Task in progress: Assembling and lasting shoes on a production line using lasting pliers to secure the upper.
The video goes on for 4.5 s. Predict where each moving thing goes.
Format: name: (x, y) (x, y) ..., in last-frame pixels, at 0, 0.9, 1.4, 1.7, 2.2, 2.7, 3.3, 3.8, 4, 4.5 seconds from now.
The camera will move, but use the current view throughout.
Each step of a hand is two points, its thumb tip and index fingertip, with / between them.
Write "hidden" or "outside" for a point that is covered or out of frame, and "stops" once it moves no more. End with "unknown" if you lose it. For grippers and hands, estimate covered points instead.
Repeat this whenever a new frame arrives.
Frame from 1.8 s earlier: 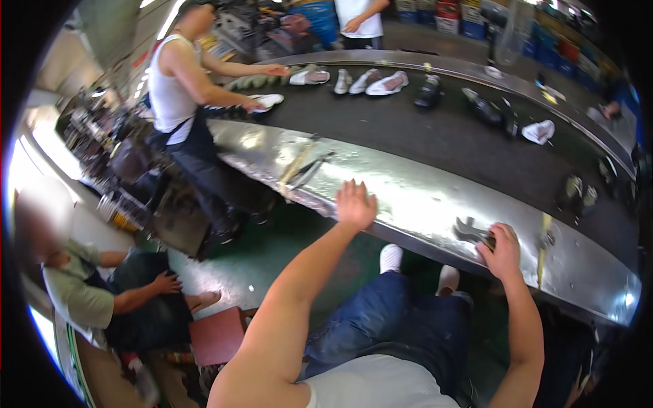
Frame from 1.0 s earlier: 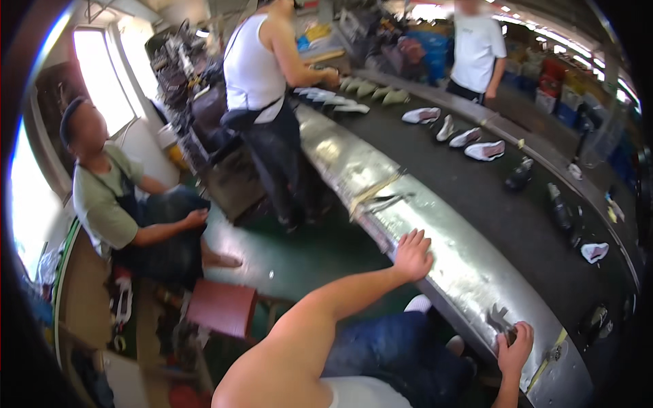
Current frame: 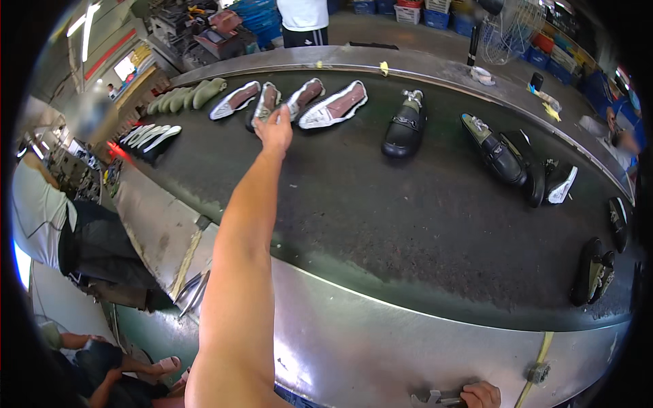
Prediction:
metal lasting pliers: (445, 398) (437, 386) outside outside outside outside outside outside outside outside
black shoe on last with white edging: (334, 106) (320, 209) (301, 394) (310, 351) outside outside outside stops
black shoe on last with white edging: (303, 98) (295, 171) (262, 302) (255, 305) stops
left hand: (284, 107)/(279, 109) (305, 199)/(283, 193) (280, 365)/(270, 334) (351, 322)/(345, 273) outside outside outside outside outside outside
right hand: outside/(463, 392) (439, 398)/(454, 380) outside outside outside outside outside outside outside outside

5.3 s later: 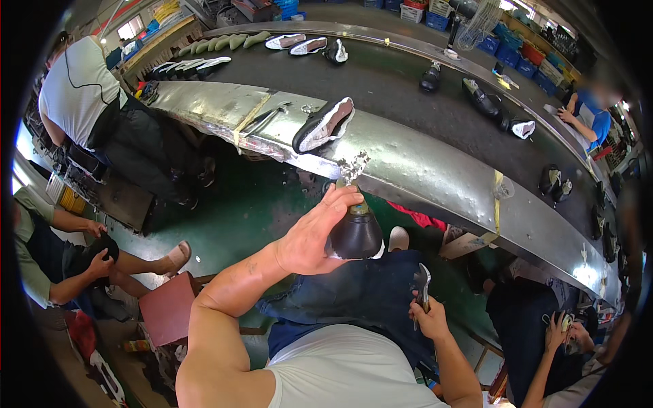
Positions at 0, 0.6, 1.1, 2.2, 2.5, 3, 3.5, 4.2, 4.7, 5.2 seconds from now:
metal lasting pliers: (422, 289) (411, 281) (421, 300) (384, 308) (383, 313) (399, 289) (400, 275) (397, 303) (419, 311) (399, 306)
black shoe on last with white edging: (353, 226) (386, 284) (392, 290) (382, 294) (384, 285) (387, 284) (383, 289) (386, 289) (379, 284) (383, 294)
left hand: (356, 251)/(359, 200) (396, 271)/(394, 262) (372, 308)/(382, 278) (368, 293)/(373, 289) (364, 278)/(368, 278) (376, 292)/(378, 275) (380, 301)/(387, 285) (371, 312)/(374, 276) (409, 265)/(411, 240) (373, 292)/(372, 291)
right hand: (414, 305)/(413, 296) (392, 295)/(405, 292) (410, 319)/(415, 313) (395, 326)/(402, 324) (382, 325)/(389, 321) (405, 304)/(411, 299) (403, 285)/(409, 291) (396, 317)/(398, 320) (408, 325)/(408, 318) (402, 322)/(403, 311)

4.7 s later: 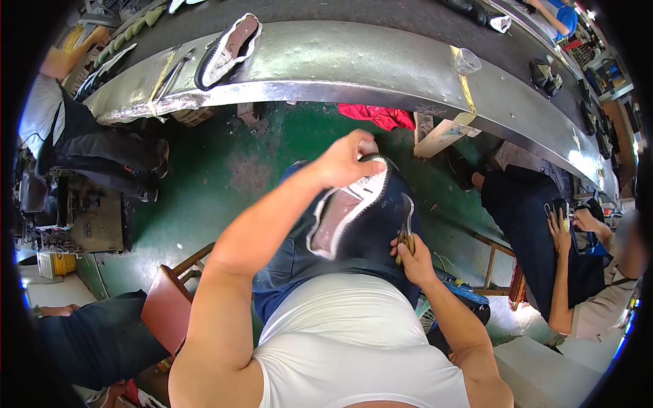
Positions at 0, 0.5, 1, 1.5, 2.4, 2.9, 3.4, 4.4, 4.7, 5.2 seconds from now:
metal lasting pliers: (406, 226) (380, 227) (372, 226) (378, 214) (375, 200) (373, 221) (382, 213) (423, 122) (410, 76) (406, 77)
black shoe on last with white edging: (347, 207) (357, 218) (353, 214) (356, 216) (359, 215) (357, 215) (354, 212) (335, 110) (345, 75) (356, 37)
left hand: (375, 174)/(370, 145) (344, 218)/(344, 216) (342, 204)/(345, 197) (353, 214)/(343, 189) (354, 219)/(351, 190) (353, 230)/(338, 195) (355, 215)/(343, 193) (304, 96)/(351, 105) (313, 57)/(358, 66) (331, 19)/(366, 33)
right hand: (399, 246)/(396, 237) (388, 246)/(386, 232) (372, 242)/(378, 238) (377, 236)/(378, 235) (379, 206)/(384, 222) (376, 230)/(385, 233) (387, 229)/(387, 237) (427, 140)/(438, 126) (420, 89)/(430, 75) (421, 89)/(429, 74)

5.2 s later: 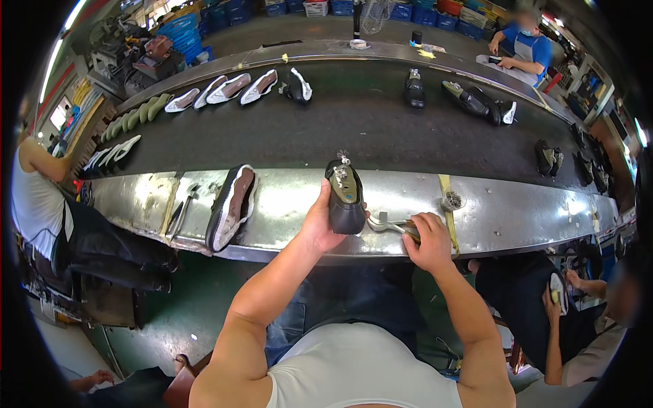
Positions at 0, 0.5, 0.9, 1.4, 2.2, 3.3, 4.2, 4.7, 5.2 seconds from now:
metal lasting pliers: (394, 225) (391, 224) (367, 252) (332, 236) (337, 191) (318, 174) (374, 224) (392, 208) (384, 213)
black shoe on last with white edging: (345, 196) (332, 224) (282, 240) (276, 212) (311, 168) (320, 160) (339, 244) (333, 180) (347, 130)
left hand: (320, 179)/(354, 188) (303, 210)/(342, 211) (250, 220)/(259, 201) (245, 155)/(261, 157) (277, 113)/(287, 122) (282, 106)/(297, 117) (359, 269)/(329, 217) (332, 194)/(323, 172) (335, 150)/(323, 126)
right hand: (407, 236)/(415, 218) (403, 237)/(411, 223) (371, 268)/(371, 271) (338, 262)/(334, 255) (330, 208)/(324, 200) (307, 192)/(310, 184) (357, 243)/(355, 239) (399, 225)/(406, 209) (397, 229)/(403, 213)

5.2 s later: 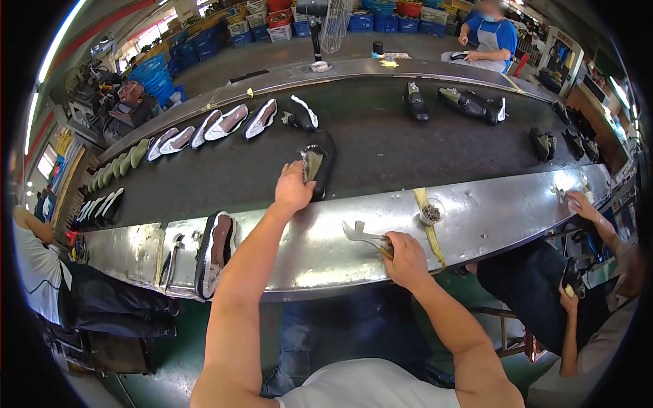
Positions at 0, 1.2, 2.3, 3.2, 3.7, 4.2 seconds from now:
metal lasting pliers: (369, 239) (363, 231) (377, 359) (361, 344) (384, 375) (334, 360)
black shoe on last with white edging: (317, 163) (345, 174) stops
black shoe on last with white edging: (215, 254) (210, 247) (348, 366) (344, 359) (335, 360) (323, 377)
left hand: (313, 182)/(297, 159) (214, 212)/(208, 206) (344, 347)/(343, 328) (338, 338)/(336, 323) (337, 364)/(317, 336) (337, 392)/(312, 378)
right hand: (385, 253)/(389, 236) (380, 247)/(384, 231) (378, 377)/(375, 373) (364, 357)/(367, 350) (390, 382)/(383, 369) (328, 375)/(325, 360)

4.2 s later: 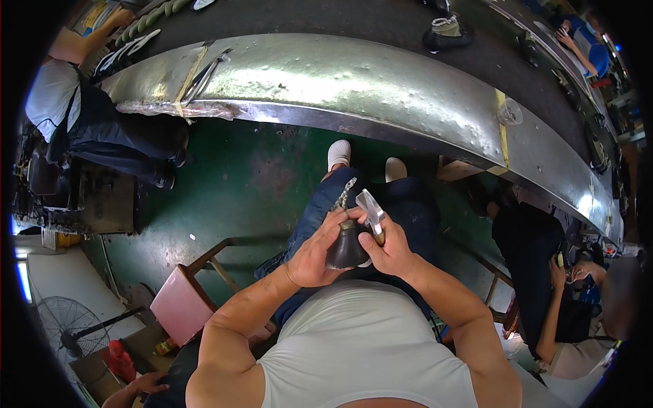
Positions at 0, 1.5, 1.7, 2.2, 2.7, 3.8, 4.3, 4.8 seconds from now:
metal lasting pliers: (373, 216) (399, 254) (390, 249) (382, 251) (401, 230) (396, 245) (392, 247) (430, 251)
black shoe on last with white edging: (347, 240) (394, 236) (391, 236) (380, 223) (387, 225) (386, 232) (387, 228) (395, 222)
left hand: (354, 265)/(348, 229) (376, 264)/(373, 230) (371, 250)/(375, 229) (355, 218)/(362, 222) (377, 233)/(375, 213) (373, 254)/(364, 229) (374, 259)/(367, 216) (410, 197)/(399, 181)
right hand: (360, 235)/(361, 214) (419, 266)/(416, 249) (417, 267)/(418, 263) (388, 271)/(395, 269) (409, 249)/(413, 243) (400, 258)/(401, 271) (398, 264)/(401, 265) (423, 268)/(422, 264)

